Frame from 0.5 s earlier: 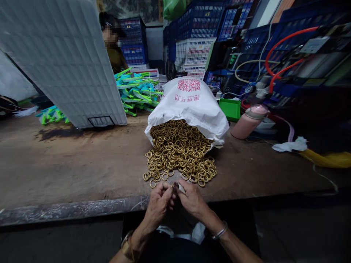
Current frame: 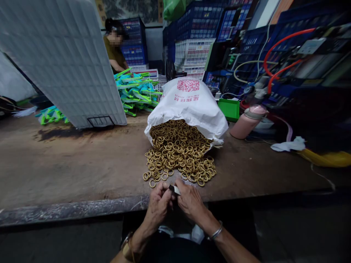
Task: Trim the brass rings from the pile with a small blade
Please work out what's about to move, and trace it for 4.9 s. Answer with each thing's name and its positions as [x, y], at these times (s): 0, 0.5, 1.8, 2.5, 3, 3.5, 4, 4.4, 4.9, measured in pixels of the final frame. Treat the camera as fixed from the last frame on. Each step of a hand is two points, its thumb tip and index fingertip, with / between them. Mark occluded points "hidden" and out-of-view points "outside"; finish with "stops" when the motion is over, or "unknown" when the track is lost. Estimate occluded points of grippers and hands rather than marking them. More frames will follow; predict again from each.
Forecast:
small white-handled blade: [175, 190] [179, 180] [180, 181] [179, 186] [180, 182] [179, 185] [180, 184] [183, 182] [178, 193]
brass ring: [169, 189] [169, 187] [168, 191] [168, 193] [173, 200] [171, 198] [172, 195] [175, 197] [173, 193]
left hand: [173, 188]/[171, 193] [166, 186]/[168, 190] [167, 189]/[167, 188] [168, 188]/[168, 192] [174, 195]/[172, 200] [171, 191]/[170, 197] [174, 190]/[173, 194] [176, 192]/[175, 196] [173, 193]/[172, 197]
right hand: [180, 196]/[175, 189] [171, 181]/[172, 193] [170, 182]/[173, 189] [172, 185]/[170, 185] [173, 184]/[174, 189] [170, 186]/[172, 191] [172, 184]/[173, 190] [174, 184]/[175, 190] [179, 195]/[175, 197]

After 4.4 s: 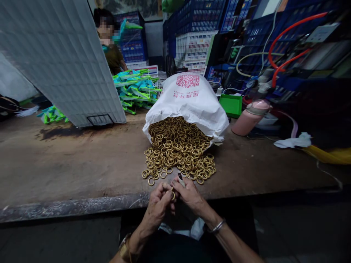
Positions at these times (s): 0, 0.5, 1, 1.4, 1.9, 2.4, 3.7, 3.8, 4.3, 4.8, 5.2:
small white-handled blade: [182, 180] [177, 191] [175, 192] [174, 181] [169, 173] [180, 182] [178, 180] [178, 180] [179, 181] [171, 190] [170, 175]
brass ring: [173, 195] [171, 191] [169, 190] [171, 198] [158, 203] hidden hidden hidden hidden hidden hidden
brass ring: hidden hidden hidden hidden hidden [170, 188] [169, 187] [168, 187] [169, 187] [164, 191] [164, 197]
left hand: [173, 190]/[173, 194] [171, 191]/[170, 195] [170, 193]/[169, 196] [169, 200]/[170, 204] [160, 194]/[160, 195] [165, 187]/[164, 188] [165, 187]/[168, 196] [165, 186]/[167, 195] [166, 186]/[167, 195] [165, 187]/[165, 194] [161, 196]/[163, 201]
right hand: [172, 182]/[173, 188] [177, 193]/[173, 195] [178, 195]/[173, 196] [181, 186]/[175, 181] [173, 175]/[171, 172] [172, 182]/[174, 189] [169, 180]/[171, 188] [169, 180]/[170, 189] [172, 181]/[172, 189] [177, 195]/[171, 191] [174, 179]/[170, 177]

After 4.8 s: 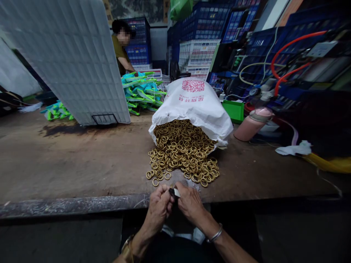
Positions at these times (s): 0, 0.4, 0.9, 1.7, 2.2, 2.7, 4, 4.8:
small white-handled blade: [175, 192] [174, 177] [171, 174] [180, 182] [180, 180] [177, 186] [172, 170] [186, 185]
brass ring: [170, 192] [171, 198] [157, 205] hidden hidden hidden hidden hidden
left hand: [172, 188]/[171, 195] [168, 197]/[169, 202] [162, 190]/[161, 192] [167, 186]/[166, 192] [173, 186]/[172, 191] [173, 183]/[170, 190] [177, 211]/[177, 218] [174, 186]/[174, 192]
right hand: [181, 196]/[175, 192] [178, 181]/[174, 179] [173, 177]/[172, 174] [171, 184]/[172, 186] [174, 181]/[176, 188] [181, 192]/[176, 191] [168, 170]/[168, 173] [177, 184]/[177, 188]

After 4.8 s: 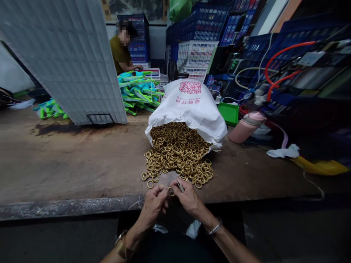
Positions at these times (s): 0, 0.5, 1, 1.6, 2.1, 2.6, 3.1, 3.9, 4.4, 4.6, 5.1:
small white-handled blade: [180, 187] [176, 183] [177, 184] [167, 183] [156, 181] [177, 173] [172, 180] [167, 190] [160, 178] [157, 175] [172, 184]
brass ring: [171, 191] [168, 187] [166, 185] [159, 191] [141, 200] hidden hidden hidden hidden hidden hidden
brass ring: hidden hidden hidden hidden hidden [165, 182] [163, 185] [160, 190] [151, 200] [143, 209] [153, 201]
left hand: [169, 188]/[169, 194] [169, 189]/[170, 194] [164, 185]/[165, 190] [156, 192]/[159, 198] [141, 187]/[144, 194] [163, 190]/[165, 182] [164, 188]/[167, 192] [161, 186]/[161, 194] [151, 193]/[156, 202] [146, 193]/[149, 191] [158, 185]/[159, 188]
right hand: [172, 186]/[171, 190] [170, 183]/[173, 190] [172, 183]/[172, 189] [172, 186]/[166, 183] [163, 184]/[157, 180] [166, 178]/[171, 182] [165, 181]/[167, 185] [170, 194]/[165, 194] [162, 180]/[162, 179] [161, 178]/[161, 176] [177, 187]/[171, 183]

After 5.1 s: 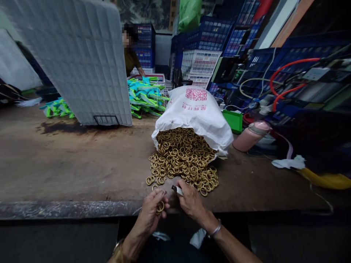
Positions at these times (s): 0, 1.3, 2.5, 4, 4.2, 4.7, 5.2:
small white-handled blade: [178, 190] [176, 199] [160, 186] [183, 190] [177, 199] [176, 185] [171, 177]
brass ring: hidden [171, 199] [145, 211] hidden hidden hidden hidden
brass ring: hidden hidden hidden [173, 196] [172, 198] [174, 205] [156, 215]
left hand: [165, 190]/[165, 193] [173, 196]/[172, 203] [149, 193]/[149, 197] [172, 195]/[172, 205] [172, 195]/[171, 203] [171, 204]/[174, 214] [160, 196]/[163, 201]
right hand: [183, 193]/[176, 189] [182, 206]/[175, 203] [164, 189]/[161, 186] [178, 191]/[178, 200] [179, 202]/[176, 204] [183, 190]/[178, 187] [176, 179]/[173, 177]

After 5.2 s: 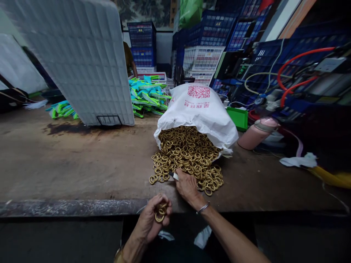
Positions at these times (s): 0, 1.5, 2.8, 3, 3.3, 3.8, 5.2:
small white-handled blade: [174, 176] [186, 191] [176, 176] [177, 178] [181, 194] [189, 186] [172, 184]
brass ring: hidden [177, 194] [160, 210] [159, 210] hidden hidden hidden
brass ring: hidden hidden hidden hidden [172, 195] [163, 204] hidden
left hand: [163, 195]/[166, 200] [175, 193]/[174, 201] [164, 192]/[166, 196] [165, 193]/[164, 196] [169, 190]/[170, 194] [167, 186]/[167, 192] unknown
right hand: [179, 178]/[177, 176] [181, 190]/[181, 197] [178, 177]/[177, 174] [179, 180]/[175, 177] [178, 195]/[173, 194] [184, 183]/[179, 182] [177, 184]/[176, 181]

